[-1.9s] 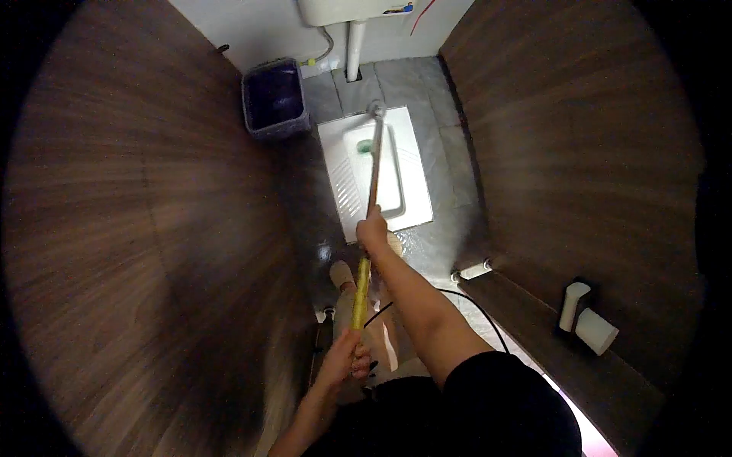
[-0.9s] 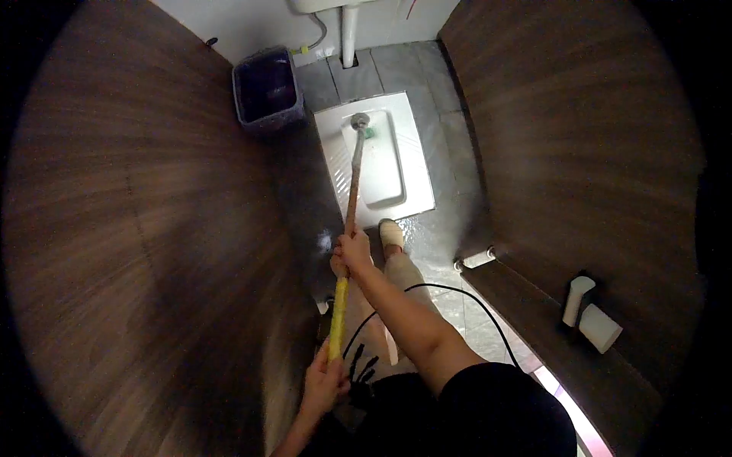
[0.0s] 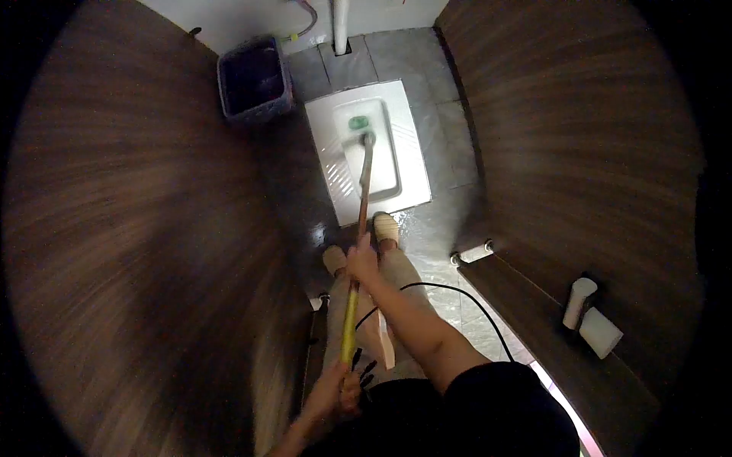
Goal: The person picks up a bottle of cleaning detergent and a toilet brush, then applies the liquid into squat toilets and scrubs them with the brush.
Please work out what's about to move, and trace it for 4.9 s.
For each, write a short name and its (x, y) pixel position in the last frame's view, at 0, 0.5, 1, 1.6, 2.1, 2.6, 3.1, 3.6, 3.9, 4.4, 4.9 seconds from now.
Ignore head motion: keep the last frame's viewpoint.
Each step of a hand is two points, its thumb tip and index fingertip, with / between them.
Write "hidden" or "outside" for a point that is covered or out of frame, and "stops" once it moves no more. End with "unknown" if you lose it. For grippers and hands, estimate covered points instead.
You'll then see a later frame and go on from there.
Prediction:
long wooden toilet brush with yellow grip: (361, 231) (357, 219) (351, 215) (352, 254) (361, 242) (430, 248) (455, 281) (442, 266) (411, 273) (371, 303) (356, 236)
left hand: (339, 346)/(345, 344) (339, 338)/(350, 337) (332, 308)/(347, 314) (336, 361)/(349, 364) (335, 345)/(346, 348) (350, 137)/(343, 72) unknown
right hand: (343, 225)/(354, 215) (339, 225)/(353, 215) (336, 211)/(349, 203) (335, 252)/(346, 245) (341, 238)/(347, 230) (417, 233)/(414, 242) (454, 291)/(452, 296) (441, 276)/(437, 276) (397, 268)/(398, 264) (345, 278)/(354, 273) (342, 232)/(352, 221)

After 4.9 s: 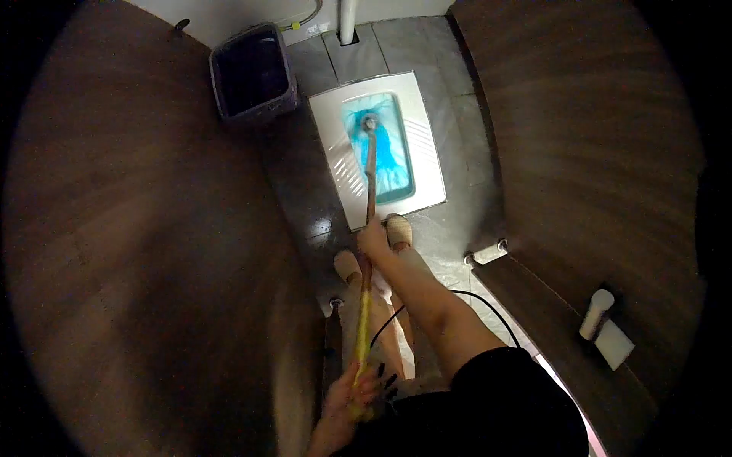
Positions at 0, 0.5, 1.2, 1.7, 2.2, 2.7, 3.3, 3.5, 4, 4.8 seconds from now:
long wooden toilet brush with yellow grip: (371, 219) (371, 235) (376, 235) (371, 251) (376, 221) (368, 234) (367, 216) (381, 247) (369, 227) (379, 220)
left hand: (344, 356)/(357, 367) (339, 359)/(350, 361) (345, 356)/(357, 356) (342, 366)/(353, 367) (354, 351)/(361, 346) (352, 354)/(353, 342) (356, 353)/(354, 344) (357, 362)/(355, 350) (354, 354)/(352, 341) (358, 348)/(352, 334)
right hand: (354, 217)/(364, 205) (345, 234)/(362, 221) (354, 233)/(365, 219) (351, 241)/(362, 229) (356, 227)/(364, 219) (349, 224)/(358, 213) (351, 218)/(361, 209) (355, 240)/(369, 231) (350, 227)/(359, 221) (353, 225)/(364, 216)

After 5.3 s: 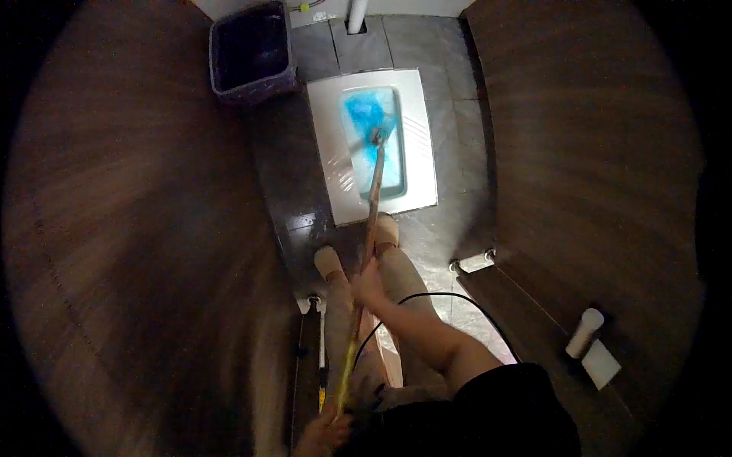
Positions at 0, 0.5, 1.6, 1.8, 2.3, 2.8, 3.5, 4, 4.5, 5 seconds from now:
long wooden toilet brush with yellow grip: (368, 251) (355, 244) (362, 228) (359, 235) (345, 264) (391, 325) (406, 265) (388, 245) (382, 232) (375, 243)
left hand: (330, 376)/(341, 376) (321, 372)/(329, 373) (321, 369)/(334, 376) (324, 369)/(337, 371) (305, 394)/(310, 379) (304, 448)/(302, 423) (338, 432)/(332, 399) (342, 429)/(336, 397) (350, 405)/(340, 371) (342, 407)/(333, 373)
right hand: (346, 247)/(360, 234) (335, 241)/(351, 225) (342, 225)/(355, 215) (340, 234)/(352, 224) (324, 259)/(334, 253) (351, 307)/(366, 296) (365, 236)/(381, 224) (356, 222)/(370, 210) (357, 207)/(366, 198) (349, 224)/(353, 213)

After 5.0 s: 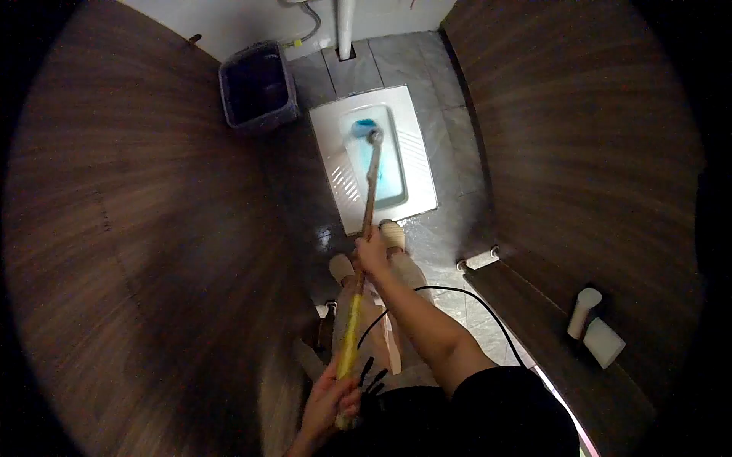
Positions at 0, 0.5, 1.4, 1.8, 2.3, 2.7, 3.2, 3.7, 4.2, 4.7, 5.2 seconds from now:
long wooden toilet brush with yellow grip: (367, 231) (353, 216) (367, 216) (353, 224) (357, 229) (369, 214) (366, 224) (354, 249) (356, 230) (367, 224) (363, 236)
left hand: (341, 364)/(336, 337) (342, 327)/(338, 303) (341, 332)/(339, 309) (346, 331)/(338, 309) (341, 347)/(336, 329) (354, 337)/(350, 325) (340, 344)/(349, 343) (317, 352)/(327, 346) (332, 349)/(335, 346) (337, 346)/(344, 338) (334, 355)/(340, 353)
right hand: (349, 221)/(353, 212) (343, 203)/(349, 195) (356, 209)/(362, 198) (344, 215)/(352, 205) (338, 230)/(354, 214) (351, 218)/(366, 203) (346, 230)/(365, 214) (337, 244)/(354, 225) (339, 237)/(362, 219) (344, 238)/(353, 219) (347, 239)/(360, 217)

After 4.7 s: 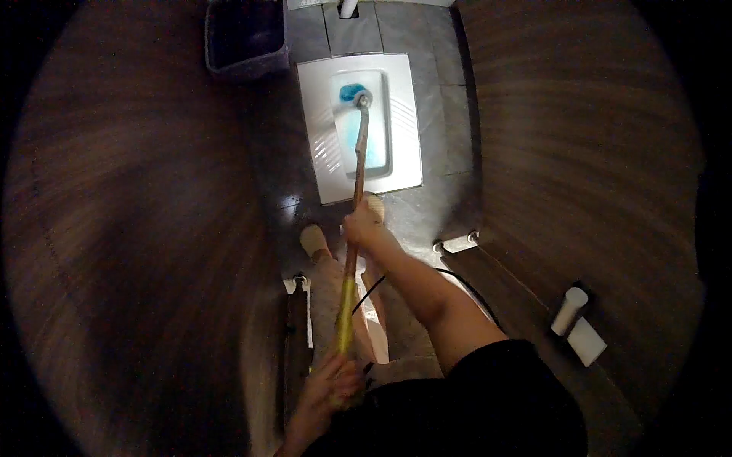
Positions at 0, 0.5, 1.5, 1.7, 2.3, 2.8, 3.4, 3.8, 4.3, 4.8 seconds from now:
long wooden toilet brush with yellow grip: (357, 202) (353, 218) (345, 227) (352, 217) (348, 217) (342, 222) (341, 229) (354, 249) (343, 231) (339, 224)
left hand: (323, 349)/(329, 338) (319, 359)/(325, 355) (316, 355)/(320, 349) (321, 355)/(325, 347) (325, 359)/(328, 357) (316, 368)/(316, 352) (319, 375)/(319, 358) (323, 400)/(319, 386) (307, 368)/(326, 371) (310, 367)/(324, 370)
right hand: (324, 215)/(335, 193) (331, 218)/(346, 193) (320, 223)/(340, 204) (328, 215)/(343, 196) (317, 215)/(334, 191) (317, 227)/(331, 200) (313, 226)/(329, 202) (329, 250)/(349, 229) (320, 220)/(341, 191) (316, 218)/(334, 187)

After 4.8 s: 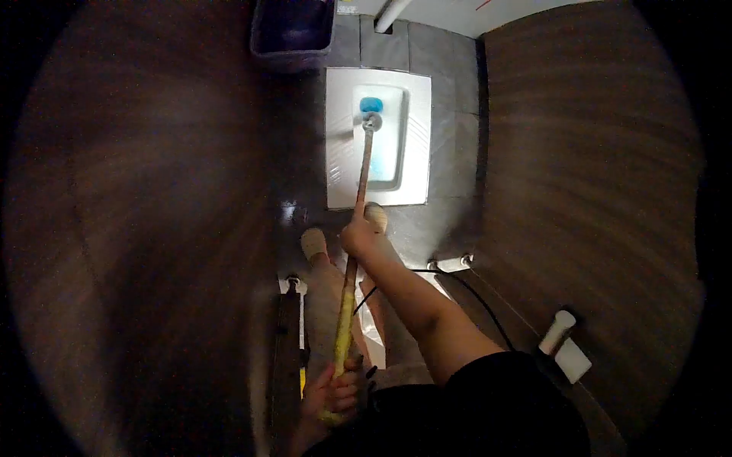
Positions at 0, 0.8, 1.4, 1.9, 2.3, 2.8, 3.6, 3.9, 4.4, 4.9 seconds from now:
long wooden toilet brush with yellow grip: (358, 217) (378, 193) (369, 227) (338, 208) (366, 196) (301, 230) (443, 167) (439, 190) (399, 197) (367, 201)
left hand: (316, 351)/(332, 353) (366, 296)/(372, 295) (313, 343)/(309, 339) (324, 341)/(325, 345) (319, 319)/(316, 314) (126, 298)/(121, 300) (637, 310)/(617, 314) (613, 360)/(592, 356) (528, 414)/(532, 388) (383, 433)/(349, 417)
right hand: (331, 213)/(352, 187) (363, 174)/(373, 150) (351, 211)/(363, 200) (322, 204)/(336, 183) (353, 185)/(365, 174) (311, 189)/(318, 188) (390, 136)/(386, 138) (397, 150)/(389, 158) (362, 159)/(361, 165) (340, 179)/(340, 178)

